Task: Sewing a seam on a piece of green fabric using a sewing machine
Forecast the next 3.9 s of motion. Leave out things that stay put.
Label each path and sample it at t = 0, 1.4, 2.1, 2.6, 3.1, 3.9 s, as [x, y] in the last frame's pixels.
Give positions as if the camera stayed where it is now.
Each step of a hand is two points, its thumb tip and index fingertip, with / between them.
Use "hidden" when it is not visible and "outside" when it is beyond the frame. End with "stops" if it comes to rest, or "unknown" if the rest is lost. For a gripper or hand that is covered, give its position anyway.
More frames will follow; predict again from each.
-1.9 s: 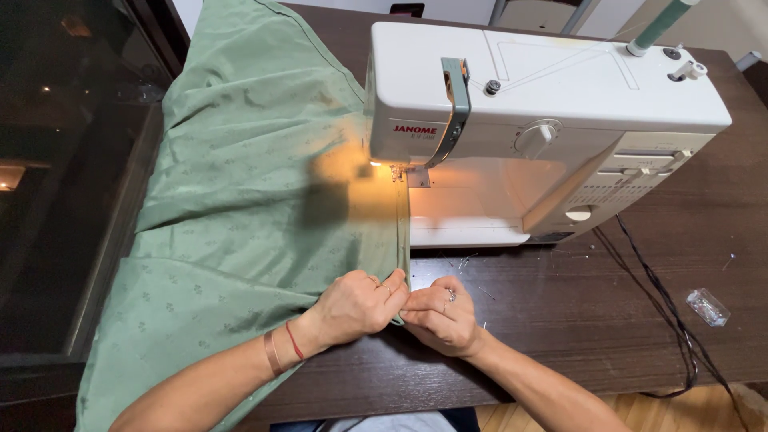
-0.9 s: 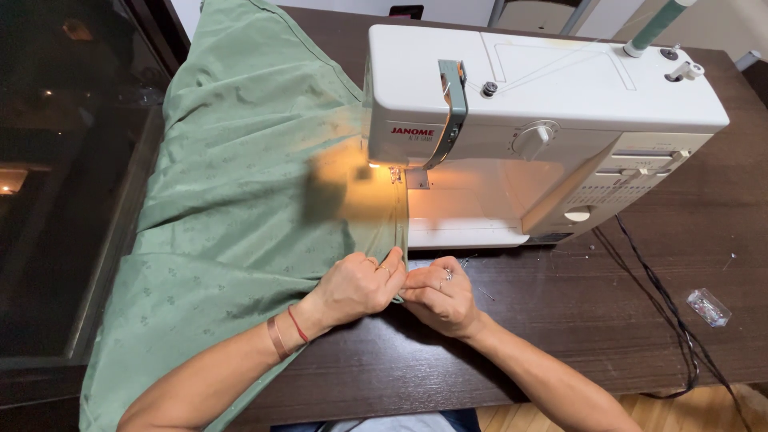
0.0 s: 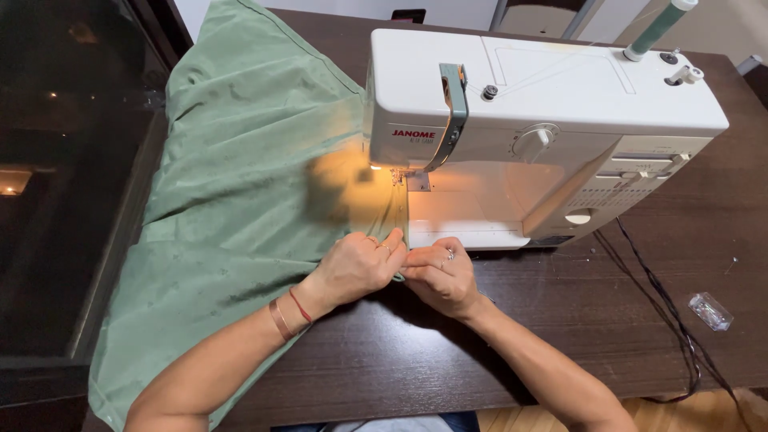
left hand: [392, 250]/[396, 246] [390, 218]/[397, 222] [390, 207]/[405, 199] [393, 222]/[402, 204] [398, 231]/[393, 221] [391, 251]/[383, 266]
right hand: [402, 267]/[405, 275] [405, 232]/[408, 242] [405, 217]/[408, 222] [405, 223]/[407, 226] [407, 232]/[408, 229] [400, 219]/[406, 208]

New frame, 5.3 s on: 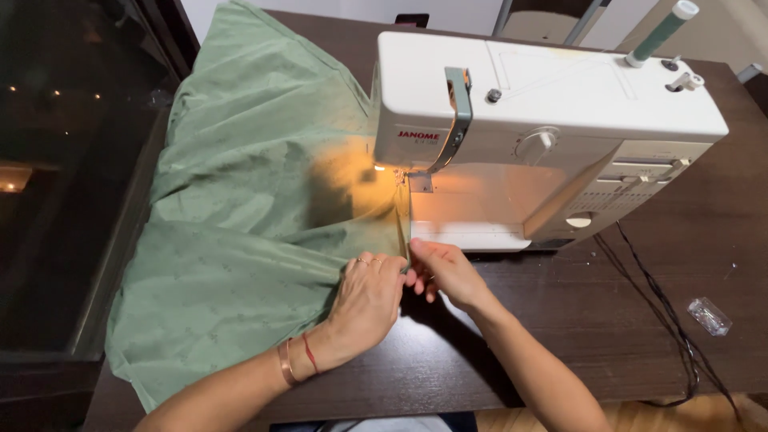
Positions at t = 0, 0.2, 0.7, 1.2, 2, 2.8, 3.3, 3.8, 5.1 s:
left hand: [399, 278]/[402, 274] [391, 282]/[389, 256] [380, 297]/[368, 260] [384, 290]/[372, 284] [409, 293]/[400, 306] [388, 194]/[393, 196] [396, 193]/[410, 191] [403, 208]/[415, 207] [409, 254]/[408, 250]
right hand: [414, 242]/[411, 266] [416, 249]/[411, 252] [393, 256]/[393, 273] [390, 268]/[391, 277] [417, 285]/[402, 279] [414, 294]/[426, 290] [418, 289]/[422, 286] [420, 288]/[419, 285] [413, 292]/[402, 287]

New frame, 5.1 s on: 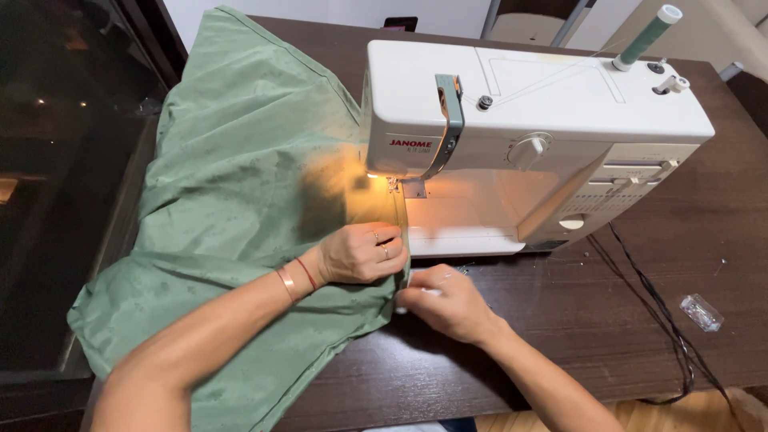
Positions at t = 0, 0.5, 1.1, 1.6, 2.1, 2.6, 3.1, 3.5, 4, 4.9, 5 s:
left hand: [402, 260]/[401, 256] [403, 261]/[402, 256] [401, 266]/[405, 262] [401, 287]/[403, 276] [398, 347]/[399, 285] [405, 287]/[408, 277] [398, 282]/[403, 281] [400, 280]/[400, 282] [399, 278]/[400, 279] [407, 276]/[406, 272] [407, 276]/[405, 272]
right hand: [407, 298]/[396, 294] [400, 285]/[403, 295] [392, 300]/[408, 305] [391, 303]/[409, 304] [394, 298]/[411, 299] [396, 299]/[407, 304] [405, 324]/[408, 328] [400, 330]/[404, 333] [400, 332]/[401, 334] [416, 211]/[390, 202] [415, 205]/[386, 198]

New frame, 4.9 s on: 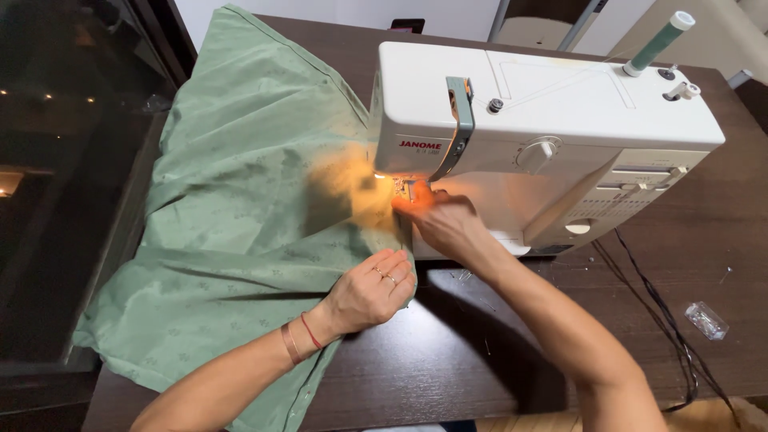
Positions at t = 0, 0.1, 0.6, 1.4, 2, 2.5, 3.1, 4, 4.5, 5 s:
left hand: [412, 278]/[411, 274] [412, 278]/[410, 274] [411, 278]/[410, 273] [407, 272]/[405, 276] [406, 262]/[406, 263] [406, 257]/[407, 256] [404, 248]/[404, 246] stops
right hand: [421, 213]/[395, 204] [421, 207]/[391, 201] [413, 211]/[394, 204] [413, 283]/[400, 250] [414, 282]/[399, 245] [436, 275]/[431, 244] [422, 248]/[404, 217] [418, 178]/[427, 183] [413, 182]/[419, 180] [427, 184]/[428, 193]

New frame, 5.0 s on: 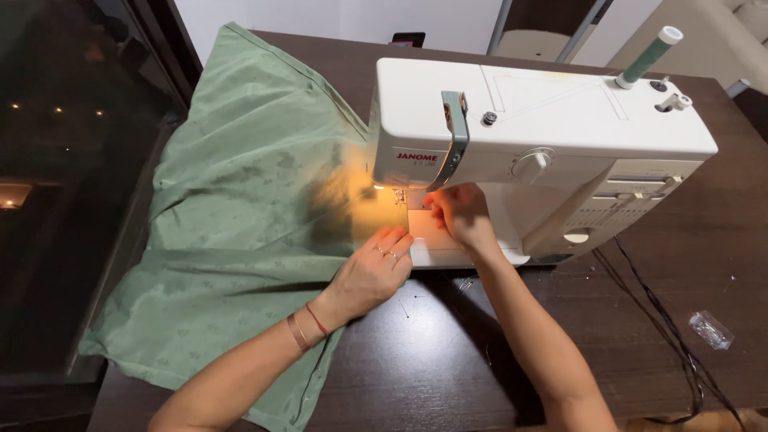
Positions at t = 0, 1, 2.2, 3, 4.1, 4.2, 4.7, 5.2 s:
green fabric: [252, 228] [250, 229] [251, 229] [251, 230] [261, 244] [262, 244] [263, 242] [268, 237]
left hand: [411, 257]/[403, 259] [407, 254]/[410, 253] [400, 236]/[408, 229] [404, 246]/[405, 225] [372, 371]/[361, 372] [396, 381]/[382, 385] [413, 389]/[402, 390] [381, 203]/[390, 211]
right hand: [429, 195]/[429, 203] [410, 269]/[407, 249] [420, 269]/[420, 254] [416, 239]/[406, 226] [416, 262]/[420, 237] [407, 284]/[407, 262] [423, 335]/[411, 331] [426, 338]/[416, 334]

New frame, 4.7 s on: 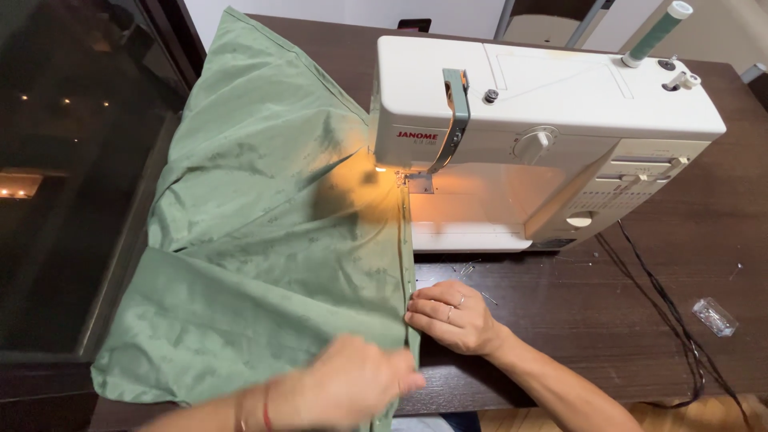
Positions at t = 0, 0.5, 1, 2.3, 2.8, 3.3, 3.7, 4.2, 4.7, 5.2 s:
sewing pin: [404, 212] [404, 212] [404, 212] [404, 212] [401, 211] [438, 243] hidden hidden hidden hidden
left hand: [410, 372]/[400, 374] [381, 188]/[389, 197] [391, 191]/[398, 201] [411, 274]/[412, 277] [410, 287]/[412, 286] [404, 290]/[407, 292] [398, 286]/[399, 291] [396, 272]/[408, 264] [389, 191]/[409, 187] [391, 194]/[406, 197]
right hand: [420, 319]/[408, 315] [423, 322]/[413, 318] [425, 320]/[415, 317] [416, 315]/[406, 313] [404, 226]/[407, 211] [440, 249]/[448, 245] [431, 286]/[428, 284] [408, 305]/[406, 310] [426, 307]/[417, 302] [428, 309]/[418, 302]

